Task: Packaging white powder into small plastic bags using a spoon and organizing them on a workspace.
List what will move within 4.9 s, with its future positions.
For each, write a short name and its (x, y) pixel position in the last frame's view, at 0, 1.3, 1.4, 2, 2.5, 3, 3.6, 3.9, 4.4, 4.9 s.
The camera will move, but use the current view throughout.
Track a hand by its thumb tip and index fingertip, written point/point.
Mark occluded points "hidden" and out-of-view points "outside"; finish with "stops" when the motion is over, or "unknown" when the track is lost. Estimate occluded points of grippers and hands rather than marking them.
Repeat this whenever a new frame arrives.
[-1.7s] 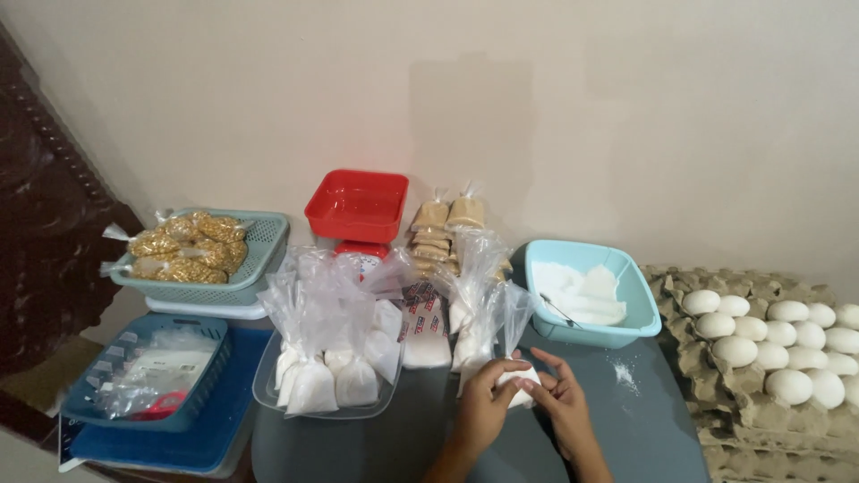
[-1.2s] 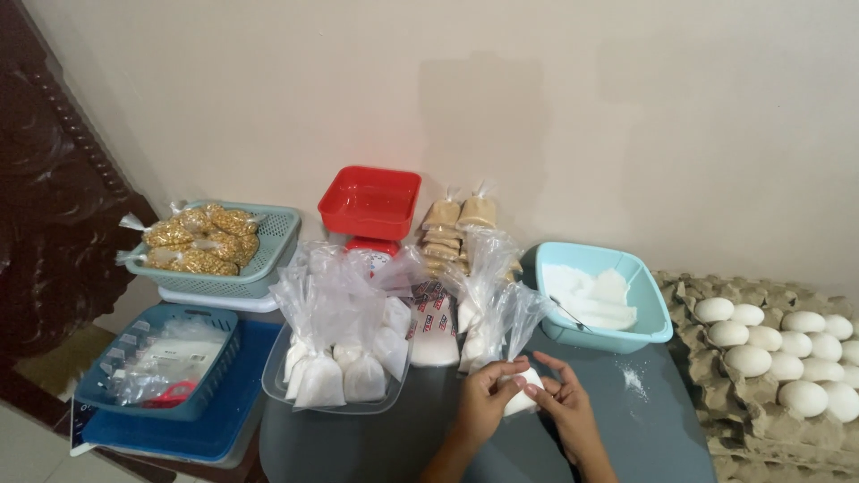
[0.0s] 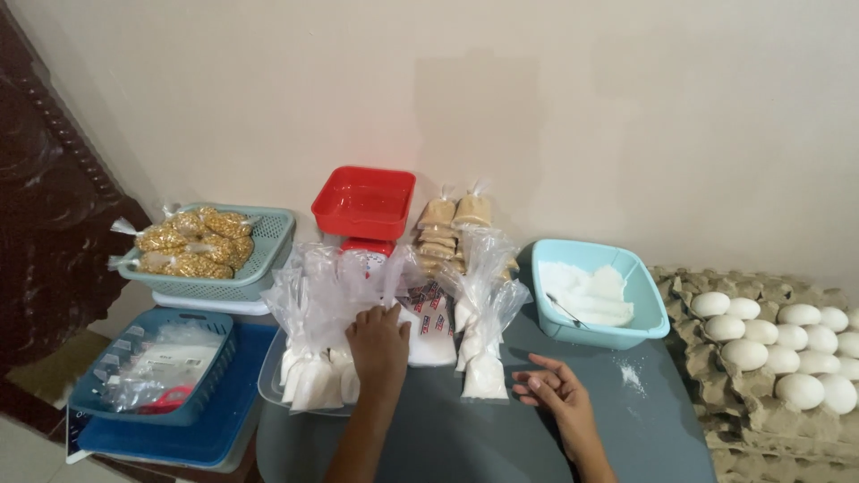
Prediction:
small clear bag of white powder: (385, 309) (360, 290) (362, 290) (341, 291) (323, 289) stops
left hand: (407, 324)/(397, 305) (380, 292)/(376, 274) (381, 290)/(377, 272) (360, 302)/(353, 283) (416, 317)/(409, 311) (483, 385)/(486, 377) (475, 387)/(477, 383) (480, 389)/(470, 395) (473, 381)/(471, 370) (469, 380)/(471, 357)
right hand: (531, 379)/(529, 359) (531, 381)/(529, 360) (531, 381)/(529, 361) (530, 383)/(528, 361) (538, 378)/(544, 371) (561, 375)/(563, 364) (563, 376)/(562, 373) (556, 373)/(560, 376) (570, 372)/(568, 365) (555, 378)/(561, 348)

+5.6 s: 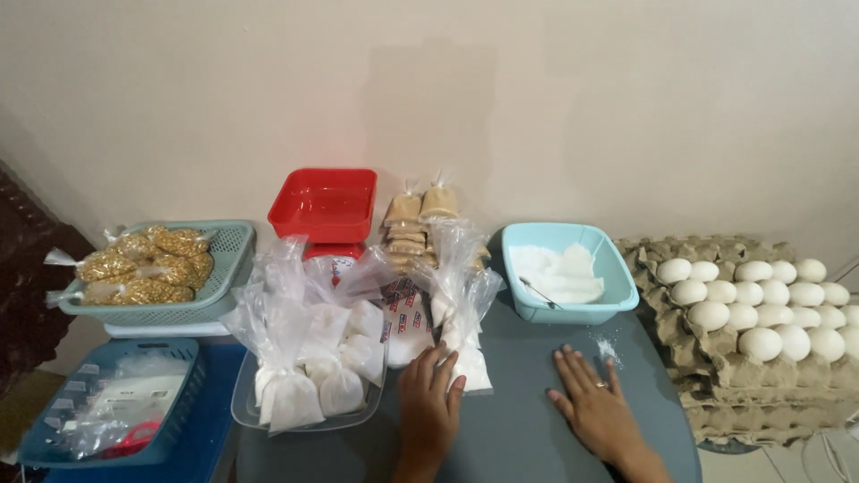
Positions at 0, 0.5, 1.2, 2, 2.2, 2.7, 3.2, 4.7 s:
empty clear plastic bag: hidden hidden hidden hidden hidden (405, 339) (399, 314) (392, 271)
left hand: (460, 376)/(455, 355) (463, 381)/(466, 369) (599, 391)/(591, 357) (408, 354)/(409, 358) (407, 350)/(404, 351) (409, 319)/(410, 325) (414, 323)/(414, 324) (340, 274)/(340, 265)
right hand: (550, 395)/(556, 354) (590, 359)/(577, 329) (662, 348)/(613, 331) (432, 395)/(426, 380) (430, 384)/(421, 371) (432, 374)/(414, 355) (401, 358)/(391, 327) (410, 353)/(392, 313)

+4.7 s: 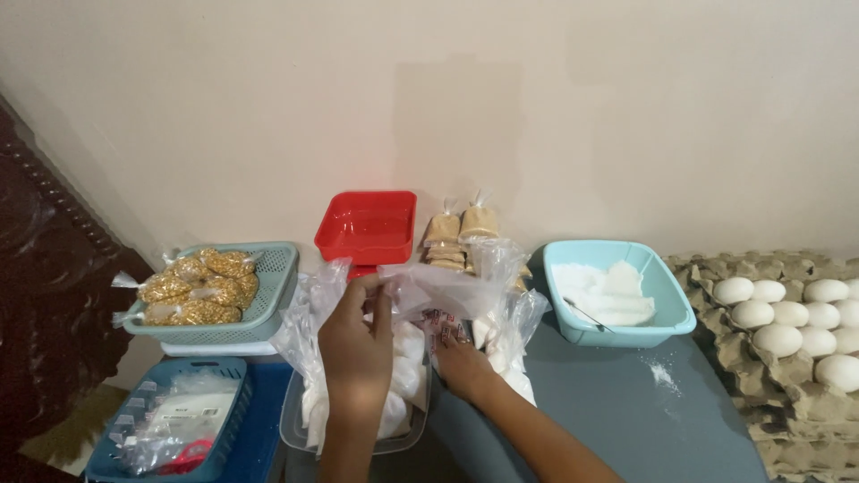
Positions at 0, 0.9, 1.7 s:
empty clear plastic bag: (440, 290) (549, 322) (544, 330)
left hand: (390, 293)/(389, 284) (549, 399)/(565, 380) (553, 407)/(553, 405)
right hand: (450, 370)/(432, 329) (562, 390)/(560, 375) (571, 396)/(560, 385)

